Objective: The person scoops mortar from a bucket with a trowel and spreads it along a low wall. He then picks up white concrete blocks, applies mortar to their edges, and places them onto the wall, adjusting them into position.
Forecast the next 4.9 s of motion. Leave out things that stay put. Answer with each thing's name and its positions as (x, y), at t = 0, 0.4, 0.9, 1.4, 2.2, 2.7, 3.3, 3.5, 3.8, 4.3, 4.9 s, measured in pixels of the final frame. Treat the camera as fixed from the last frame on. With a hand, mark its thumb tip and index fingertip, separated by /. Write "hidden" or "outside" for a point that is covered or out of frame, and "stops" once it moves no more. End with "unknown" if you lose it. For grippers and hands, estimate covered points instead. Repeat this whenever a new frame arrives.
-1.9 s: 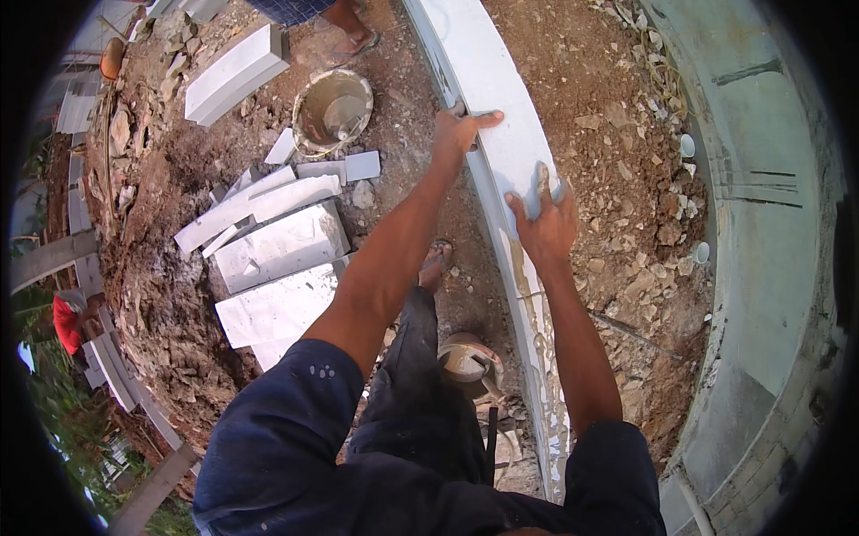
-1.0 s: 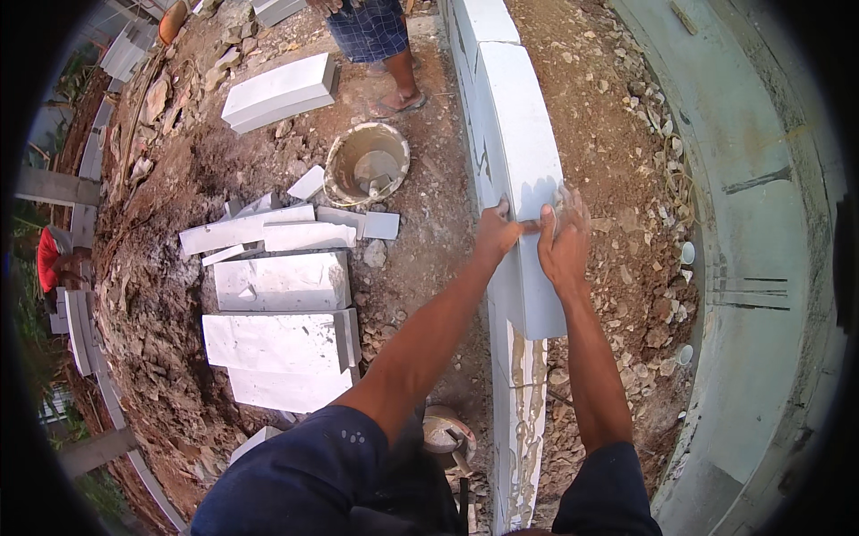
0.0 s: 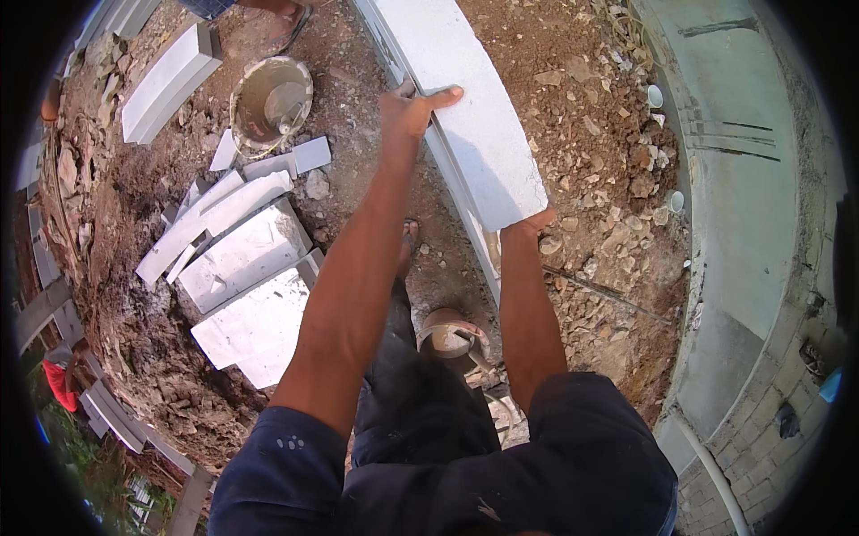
white concrete block: (463, 100) (428, 64) (440, 75) stops
white concrete block: (275, 351) (275, 351) (275, 351) (275, 351) (310, 360) (320, 418) (301, 479) (306, 444) (266, 407) (280, 415) (284, 462)
mortar trowel with wooden handle: (474, 352) (474, 352) (474, 352) (474, 352) (474, 352) (474, 352) (474, 352) (474, 352) (476, 340) (477, 371) (286, 422)
left hand: (458, 92)/(436, 81) (463, 96)/(403, 86) (372, 454)/(360, 452) (358, 479)/(349, 475) (236, 365)/(237, 369) (269, 365)/(270, 369) (348, 489)/(296, 472) (316, 488)/(262, 471) (279, 488)/(233, 476) (288, 463)/(242, 456) (306, 439)/(254, 430)
right hand: (554, 198)/(534, 184) (672, 322)/(655, 284) (482, 420)/(484, 405) (449, 405)/(452, 405) (362, 298)/(365, 284) (421, 433)/(427, 417) (351, 473)/(353, 454) (422, 406)/(428, 400) (476, 353)/(482, 347) (497, 382)/(499, 374) (333, 427)/(318, 426)

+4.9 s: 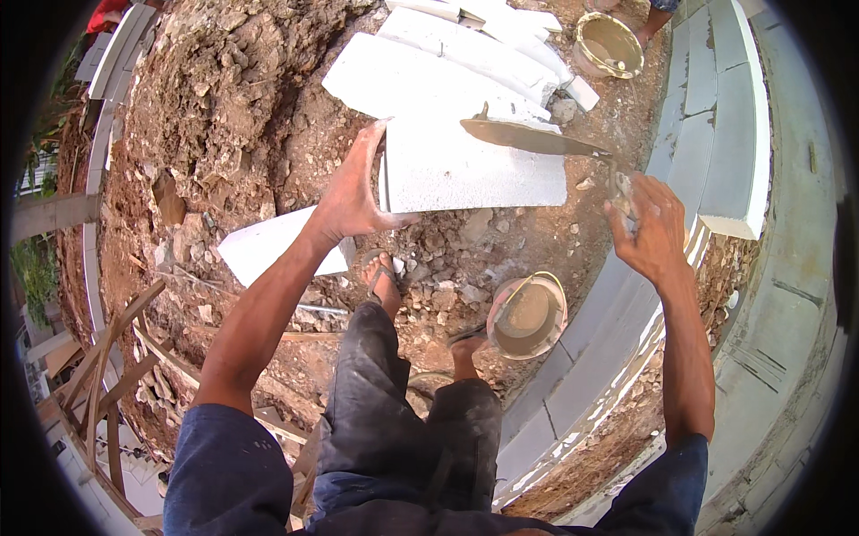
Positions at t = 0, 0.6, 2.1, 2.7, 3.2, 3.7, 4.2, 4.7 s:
white concrete block: (472, 167) (448, 162) (426, 198) (339, 208) (333, 221) (308, 220) (325, 227) (479, 378)
mortar trowel with wooden handle: (564, 145) (495, 201) (555, 204) (548, 323) (537, 333) stops
left hand: (401, 219)/(369, 125) (394, 219)/(361, 119) (360, 247)/(331, 152) (258, 226)/(270, 193) (226, 209)/(238, 198) (244, 238)/(264, 224) (287, 224)/(312, 217) (400, 330)/(429, 319)
right hand: (616, 210)/(625, 188) (488, 263)/(505, 246) (591, 264)/(599, 241) (551, 363)/(559, 349) (412, 263)/(430, 196) (386, 245)/(393, 191) (315, 271)/(341, 200) (470, 434)/(529, 372)

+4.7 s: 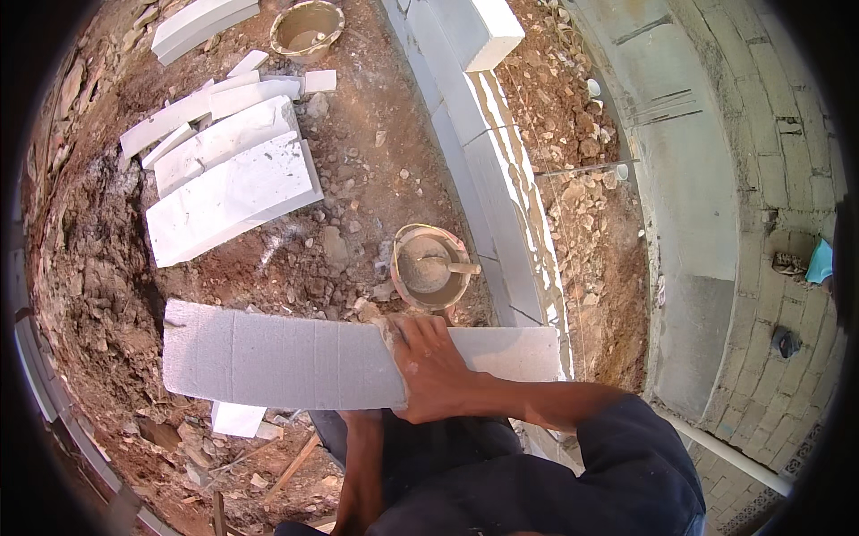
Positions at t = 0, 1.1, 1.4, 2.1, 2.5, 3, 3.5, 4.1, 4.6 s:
white concrete block: (356, 362) (557, 170) (548, 161) (547, 160) (558, 157) (547, 147) (543, 173) stops
metal-handled hatchet hammer: (302, 406) (302, 406) (302, 406) (302, 406) (302, 406) (302, 406) (302, 406) (308, 425) (519, 304)
left hand: (322, 369)/(338, 343) outside outside outside outside (399, 504)/(385, 501) (381, 421)/(385, 424) (327, 440)/(332, 441) (446, 427)/(429, 413)
right hand: (402, 398)/(394, 326) (562, 173)/(581, 162) (549, 163)/(571, 152) (540, 157)/(568, 146) (549, 152)/(569, 143) (542, 133)/(551, 128) (504, 288)/(505, 263) (472, 369)/(480, 350) (451, 344)/(440, 346)

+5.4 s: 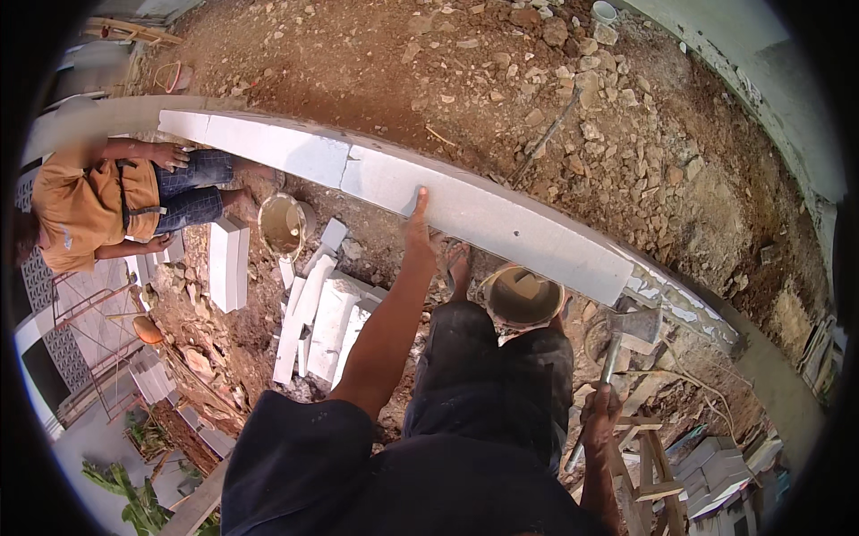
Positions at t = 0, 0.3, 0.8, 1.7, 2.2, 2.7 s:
white concrete block: (483, 221) (483, 233) (479, 231) (465, 222) (473, 213) (494, 222)
metal-handled hatchet hammer: (613, 355) (665, 341) (650, 296) (478, 170) (549, 238) (573, 304)
left hand: (423, 193)/(422, 200) (408, 197)/(407, 199) (408, 199)/(403, 205) (422, 201)/(414, 208) (423, 193)/(414, 199) (413, 181)/(406, 183)
right hand: (609, 385)/(595, 389) (666, 363)/(658, 361) (650, 312)/(644, 317) (507, 202)/(513, 197) (552, 274)/(555, 265) (550, 325)/(554, 322)

